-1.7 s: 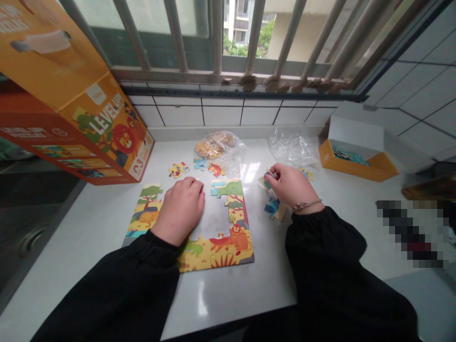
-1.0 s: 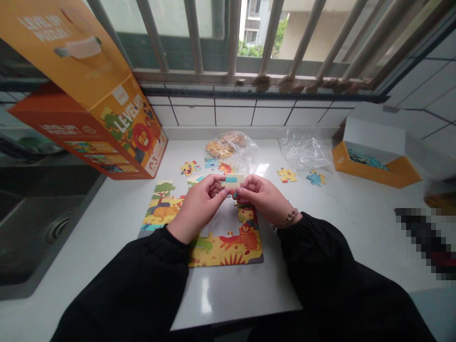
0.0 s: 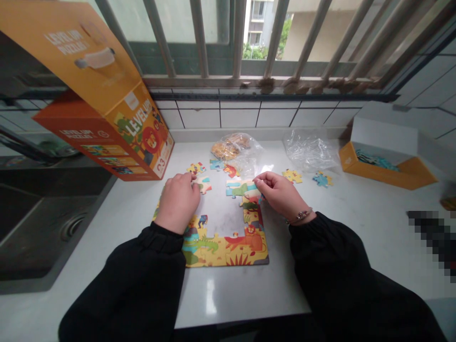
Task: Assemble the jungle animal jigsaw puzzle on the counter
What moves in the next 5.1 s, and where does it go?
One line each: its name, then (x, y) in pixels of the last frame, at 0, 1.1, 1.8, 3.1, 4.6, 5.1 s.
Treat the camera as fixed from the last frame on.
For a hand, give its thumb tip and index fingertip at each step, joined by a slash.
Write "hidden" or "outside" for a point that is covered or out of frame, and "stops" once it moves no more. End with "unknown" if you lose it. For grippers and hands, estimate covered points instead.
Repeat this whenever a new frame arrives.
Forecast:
edge piece with turquoise cloud: (204, 185) (214, 187) (214, 182) (216, 177) stops
edge piece with blue elephant top: (291, 212) (291, 212) (291, 212) (291, 212) (233, 187) (221, 191)
pink and blue edge piece: (251, 188) (247, 192) (252, 197) (282, 200) (282, 200) hidden
left hand: (195, 185)/(195, 179) (210, 188)/(210, 185) (215, 193)/(219, 191) (217, 194)/(219, 186) (226, 188)/(223, 187) (216, 190)/(214, 184)
right hand: (254, 181)/(256, 187) (250, 184)/(252, 182) (256, 187)/(252, 187) (286, 180)/(296, 170) (253, 188)/(241, 174) (248, 191)/(243, 185)

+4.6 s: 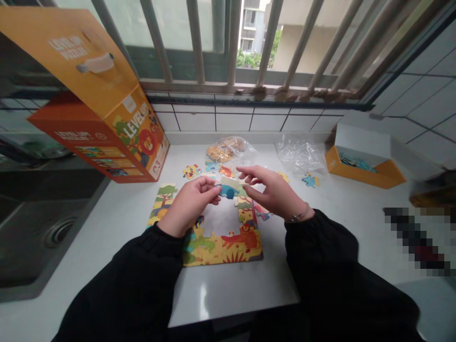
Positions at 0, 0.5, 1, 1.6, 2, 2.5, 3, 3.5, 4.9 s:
edge piece with turquoise cloud: (212, 179) (212, 179) (212, 179) (212, 179) (212, 179) (206, 178) (202, 180) (201, 180) hidden
edge piece with blue elephant top: (229, 188) (217, 192) stops
left hand: (223, 189)/(219, 188) (213, 191)/(210, 185) (209, 191)/(207, 189) (210, 191)/(207, 188) (205, 187)/(204, 186) (195, 187)/(195, 182) (165, 176)/(168, 175) (201, 186)/(194, 182) unknown
right hand: (247, 188)/(236, 175) (243, 191)/(238, 186) (238, 197)/(233, 191) (231, 203)/(225, 191) (230, 202)/(225, 190) (228, 203)/(223, 188) (229, 203)/(225, 188) (233, 195)/(231, 185) (233, 196)/(231, 186)

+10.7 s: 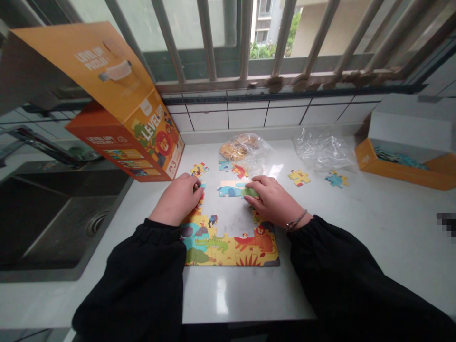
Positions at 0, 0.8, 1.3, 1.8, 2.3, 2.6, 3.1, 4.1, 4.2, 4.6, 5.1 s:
pink and blue edge piece: hidden hidden (280, 209) (280, 209) (280, 209) (282, 210) (254, 190) (230, 192) (228, 191) (212, 189) (210, 190)
clear bag of orange pieces: (241, 149) (241, 149) (242, 145) (288, 144) (295, 145) stops
left hand: (200, 189)/(199, 189) (203, 188)/(203, 185) (203, 187)/(203, 183) (203, 187)/(203, 183) (199, 185)/(203, 182) (187, 185)/(194, 180) (195, 181)/(202, 179) (233, 203)/(238, 183) (228, 201)/(232, 181) (216, 196)/(217, 181) (213, 196)/(215, 187)
right hand: (247, 197)/(246, 189) (250, 188)/(248, 178) (259, 147)/(253, 147) (301, 126)/(300, 128) (280, 202)/(295, 199) (280, 216)/(287, 213) (262, 190)/(260, 183) (234, 190)/(235, 182) (235, 188)/(236, 180) (242, 182)/(240, 180) (242, 182)/(240, 184)

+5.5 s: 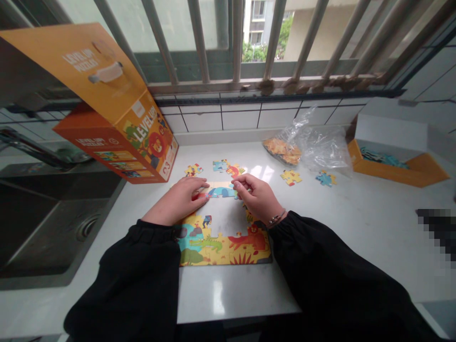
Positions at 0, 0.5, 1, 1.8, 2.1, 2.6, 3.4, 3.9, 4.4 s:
partly assembled jungle puzzle: (214, 224) (214, 224) (214, 224) (214, 224) (214, 224) (213, 224) (227, 223) (235, 224) (234, 225)
left hand: (209, 197)/(210, 187) (200, 189)/(204, 186) (206, 193)/(206, 193) (203, 188)/(205, 189) (202, 188)/(205, 187) (193, 187)/(191, 185) (188, 194)/(182, 195) (193, 195)/(187, 192) (193, 192)/(188, 188)
right hand: (234, 183)/(233, 186) (236, 182)/(234, 186) (236, 181)/(235, 186) (245, 176)/(242, 180) (247, 176)/(244, 181) (302, 171)/(302, 167) (280, 175)/(281, 167) (269, 195)/(268, 177) (310, 184)/(320, 174)

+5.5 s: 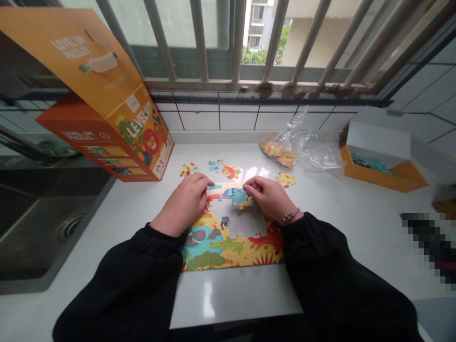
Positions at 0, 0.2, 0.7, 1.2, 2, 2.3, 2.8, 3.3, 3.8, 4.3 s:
blue and yellow puzzle piece: (239, 197) (235, 190) (231, 191) (228, 197) (236, 202) stops
left hand: (206, 190)/(215, 189) (211, 191)/(217, 189) (226, 206)/(225, 183) (225, 212)/(223, 192) (235, 220)/(232, 200) (236, 221)/(231, 202) (235, 217)/(233, 203) (236, 215)/(233, 206) (235, 213)/(234, 206) (220, 171)/(219, 162)
right hand: (245, 188)/(245, 190) (242, 187)/(246, 189) (233, 198)/(244, 196) (235, 199)/(240, 199) (242, 200)/(244, 197) (242, 214)/(242, 201) (242, 219)/(239, 202) (238, 216)/(236, 200) (240, 205)/(238, 197) (257, 177)/(259, 184)

